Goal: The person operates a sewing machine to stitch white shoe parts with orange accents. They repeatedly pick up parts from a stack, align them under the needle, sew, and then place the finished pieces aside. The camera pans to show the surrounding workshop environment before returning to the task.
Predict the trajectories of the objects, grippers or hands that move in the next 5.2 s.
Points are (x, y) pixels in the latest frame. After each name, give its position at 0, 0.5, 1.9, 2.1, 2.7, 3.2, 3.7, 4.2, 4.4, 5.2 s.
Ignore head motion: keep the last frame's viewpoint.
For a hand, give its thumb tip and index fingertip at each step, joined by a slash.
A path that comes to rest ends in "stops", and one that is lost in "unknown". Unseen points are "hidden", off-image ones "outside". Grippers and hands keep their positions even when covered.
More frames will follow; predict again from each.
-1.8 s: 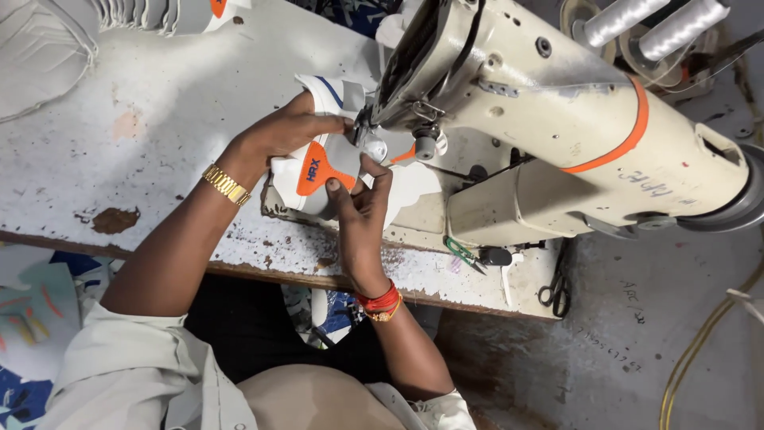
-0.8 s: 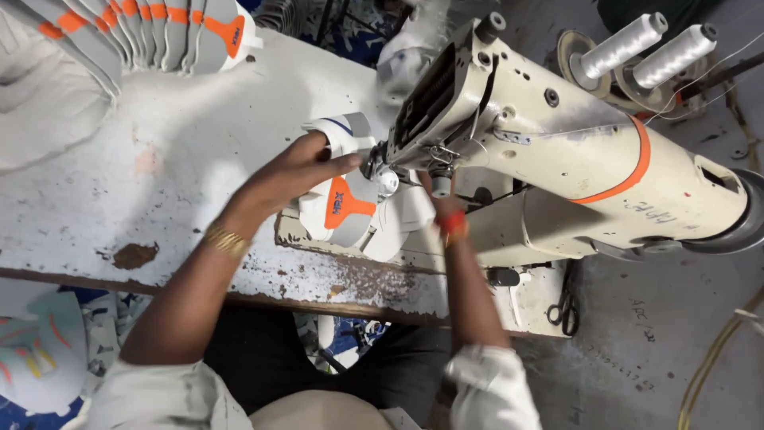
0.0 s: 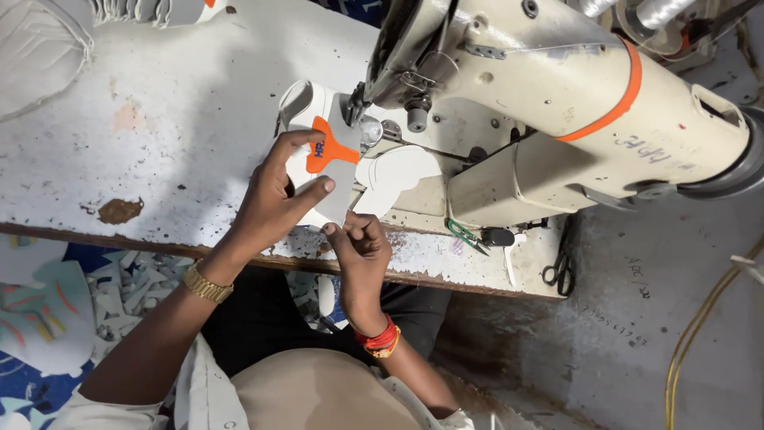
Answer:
white shoe upper with orange heel tab: (320, 155) (314, 122) (347, 87) stops
white shoe upper with orange heel tab: (38, 60) (38, 60) hidden hidden outside (218, 163) (232, 180) (292, 187) (292, 194) (338, 173)
white heel stiffener piece: hidden hidden (404, 169) (415, 157) (364, 216) (236, 261) (274, 254) (321, 175) (318, 179) hidden
left hand: (329, 185)/(321, 140) (325, 135)/(311, 92) (171, 83)/(141, 55) (7, 29)/(10, 29) (74, 29)/(38, 20) (226, 247)/(231, 227) (208, 187)/(230, 176) (277, 190)/(286, 166) (281, 189)/(290, 164) (342, 156)/(337, 134)
right hand: (329, 229)/(336, 223) (329, 182)/(336, 177) (408, 187)/(412, 161) (436, 185)/(439, 174) (375, 238)/(375, 232) (277, 259)/(255, 252) (295, 256)/(292, 255) (331, 212)/(332, 172) (320, 228)/(324, 181) (351, 224)/(366, 181)

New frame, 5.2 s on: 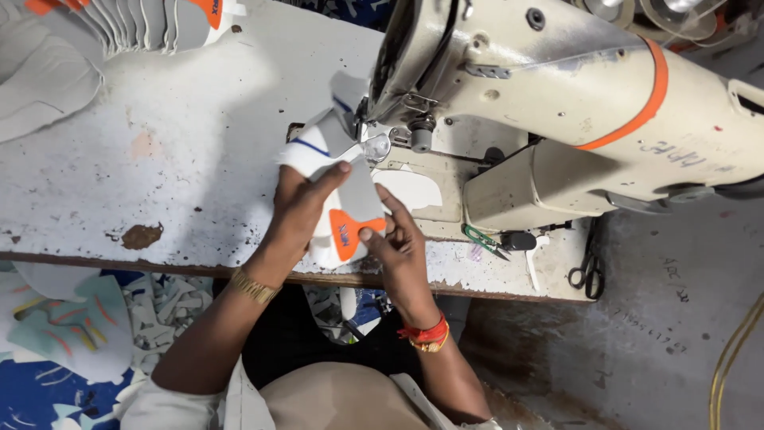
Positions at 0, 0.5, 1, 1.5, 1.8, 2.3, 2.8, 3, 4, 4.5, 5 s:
white shoe upper with orange heel tab: (334, 191) (326, 162) (338, 157) (344, 161) (339, 166) (333, 176) (335, 153) (328, 136) (364, 89) (351, 95) (351, 95)
white shoe upper with orange heel tab: (45, 78) (45, 78) (45, 78) (45, 78) (45, 78) (45, 78) (45, 78) (45, 78) (45, 78) (45, 78) outside
white heel stiffener piece: (412, 189) (412, 189) (412, 189) (412, 189) (412, 189) (412, 189) (412, 189) (412, 189) (411, 188) (433, 193) (385, 260)
left hand: (344, 167)/(340, 144) (350, 137)/(356, 119) (354, 123)/(366, 109) (355, 119)/(360, 98) (337, 140)/(335, 136) (352, 204)/(316, 129) (337, 182)/(324, 127) (338, 156)/(323, 104) (372, 80)/(358, 11) (35, 25)/(15, 30) (93, 43)/(75, 31)
right hand: (358, 234)/(372, 188) (338, 207)/(366, 165) (390, 190)/(401, 165) (431, 116)/(436, 91) (422, 170)/(431, 156) (357, 246)/(362, 236) (339, 232)/(347, 225) (344, 203)/(352, 197) (414, 208)/(419, 175) (447, 211)/(449, 197) (395, 266)/(392, 261)

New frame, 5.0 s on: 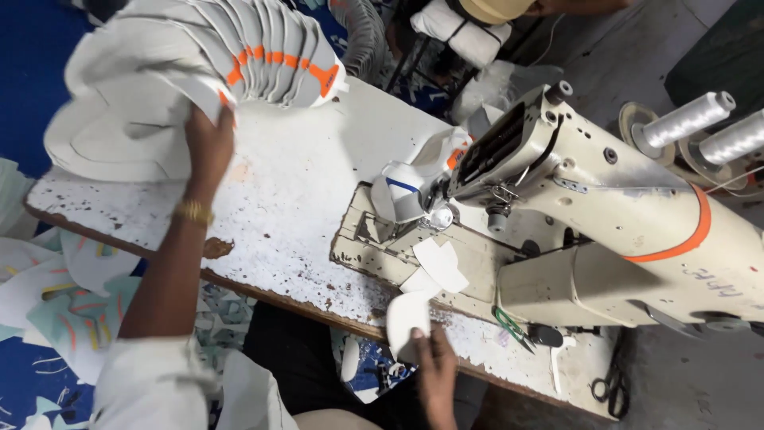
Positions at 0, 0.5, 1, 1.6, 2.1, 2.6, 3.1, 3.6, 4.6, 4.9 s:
white shoe upper with orange heel tab: (137, 125) (326, 237) (336, 258) (353, 264) (359, 268) (395, 256) (400, 238) (393, 222) (404, 209) (404, 225)
white heel stiffener piece: (408, 325) (311, 297) (343, 318) (382, 251) hidden hidden hidden hidden hidden hidden
left hand: (231, 104)/(220, 93) (288, 291)/(291, 277) (314, 250)/(330, 244) (346, 266)/(352, 241) (357, 267)/(361, 242) (408, 245)/(405, 224) (414, 221)/(417, 199) (412, 201)/(419, 188) (413, 192)/(401, 181) (407, 239)/(386, 184)
right hand: (417, 332)/(414, 327) (331, 307)/(330, 302) (355, 322)/(354, 322) (385, 281)/(391, 247) (361, 304)/(383, 253) (405, 298)/(424, 255) (403, 270)/(430, 237) (429, 253)/(445, 235) (468, 216)/(486, 212) (398, 284)/(414, 273)

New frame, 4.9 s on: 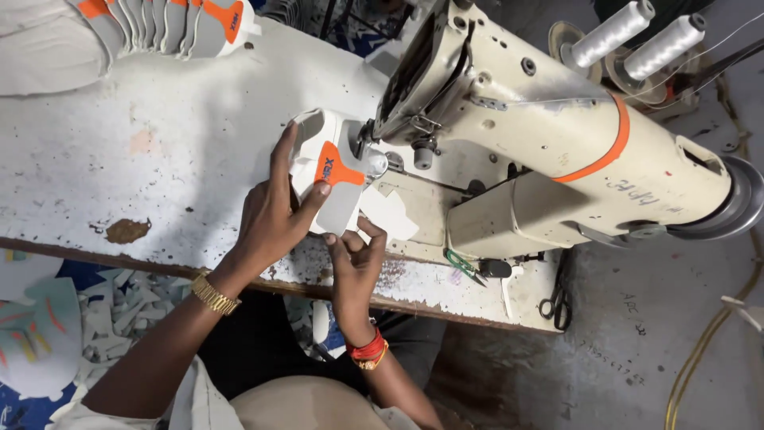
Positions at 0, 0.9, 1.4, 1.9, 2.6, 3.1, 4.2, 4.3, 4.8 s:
white shoe upper with orange heel tab: (330, 170) (312, 149) (321, 125) (359, 109) (337, 107) stops
white shoe upper with orange heel tab: (50, 48) (50, 48) (50, 48) hidden hidden outside (212, 184) (211, 185) (189, 199)
white heel stiffener piece: (389, 214) (389, 214) (388, 203) (387, 194) (388, 191) (390, 191) (292, 265) (295, 257) (342, 260)
left hand: (329, 186)/(290, 121) (320, 172)/(315, 126) (336, 120)/(323, 69) (384, 98)/(380, 22) (24, 33)/(38, 50) outside (163, 263)/(130, 247) (156, 254)/(162, 241) (188, 203)/(198, 177)
right hand: (334, 237)/(350, 222) (320, 219)/(332, 205) (347, 186)/(353, 178) (394, 213)/(410, 185) (384, 218)/(396, 201) (394, 213)/(405, 191) (319, 263)/(297, 269) (329, 264)/(304, 262) (348, 267)/(365, 232)

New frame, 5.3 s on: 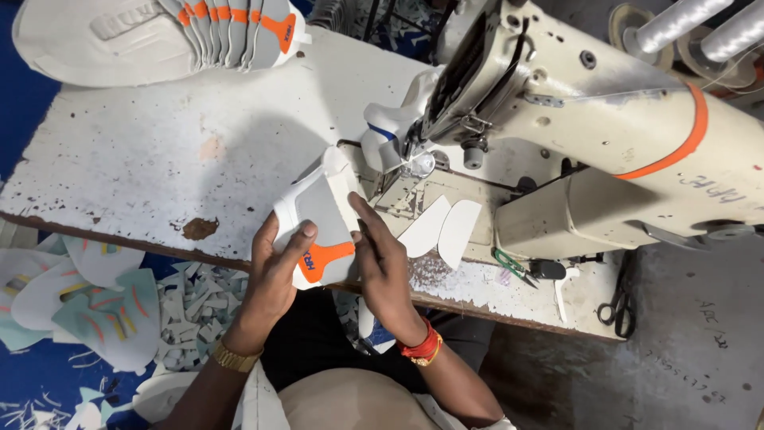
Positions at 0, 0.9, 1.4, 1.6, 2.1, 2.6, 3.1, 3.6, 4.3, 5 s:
white shoe upper with orange heel tab: (316, 221) (360, 210) (380, 182) (373, 179) (378, 174) (371, 170) (381, 171) (376, 164) (384, 123) (402, 114)
white heel stiffener piece: (458, 233) (458, 233) (458, 233) (458, 233) (458, 233) (458, 233) (458, 233) (458, 233) (458, 233) (460, 203)
left hand: (308, 227)/(313, 200) (367, 194)/(368, 178) (402, 162)/(402, 139) (398, 159)/(402, 141) (405, 147)/(405, 130) (388, 139)/(385, 136) (387, 198)/(355, 135) (384, 193)/(376, 140) (397, 118)/(376, 64) (371, 75)/(348, 36)
right hand: (359, 238)/(354, 199) (378, 254)/(397, 208) (395, 218)/(418, 179) (389, 214)/(415, 179) (437, 184)/(458, 156) (463, 149)/(479, 133) (397, 237)/(402, 231) (376, 237)/(384, 230) (404, 171)/(412, 168) (448, 225)/(481, 202)

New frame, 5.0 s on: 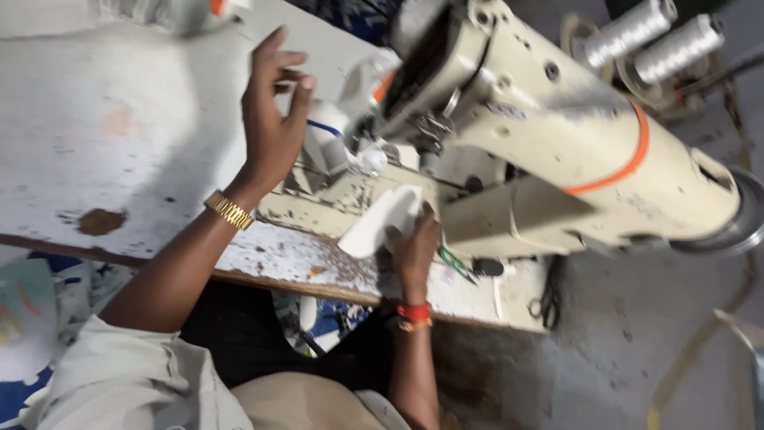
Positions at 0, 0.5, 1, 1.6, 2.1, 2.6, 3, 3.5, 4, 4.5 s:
white shoe upper with orange heel tab: hidden outside outside (233, 204) (271, 225) (299, 240) (302, 248) (333, 214) (337, 195) (331, 173)
white heel stiffener piece: (403, 213) (411, 267) (335, 284) (224, 282) (359, 236) (335, 219) hidden hidden hidden hidden
left hand: (305, 83)/(278, 40) outside (110, 65)/(83, 55) (165, 262)/(142, 237) (258, 233)/(267, 202) (290, 232)/(298, 201) (286, 224)/(298, 202) (350, 191)/(349, 173) (347, 169)/(344, 145) (349, 148)/(357, 133)
right hand: (392, 234)/(424, 211) (426, 274)/(417, 265) (340, 296)/(350, 274) (253, 282)/(249, 275) (371, 248)/(380, 224) (333, 269)/(334, 227) (317, 280)/(332, 229) (356, 257)/(373, 213) (350, 233)/(368, 195) (341, 209)/(362, 184)

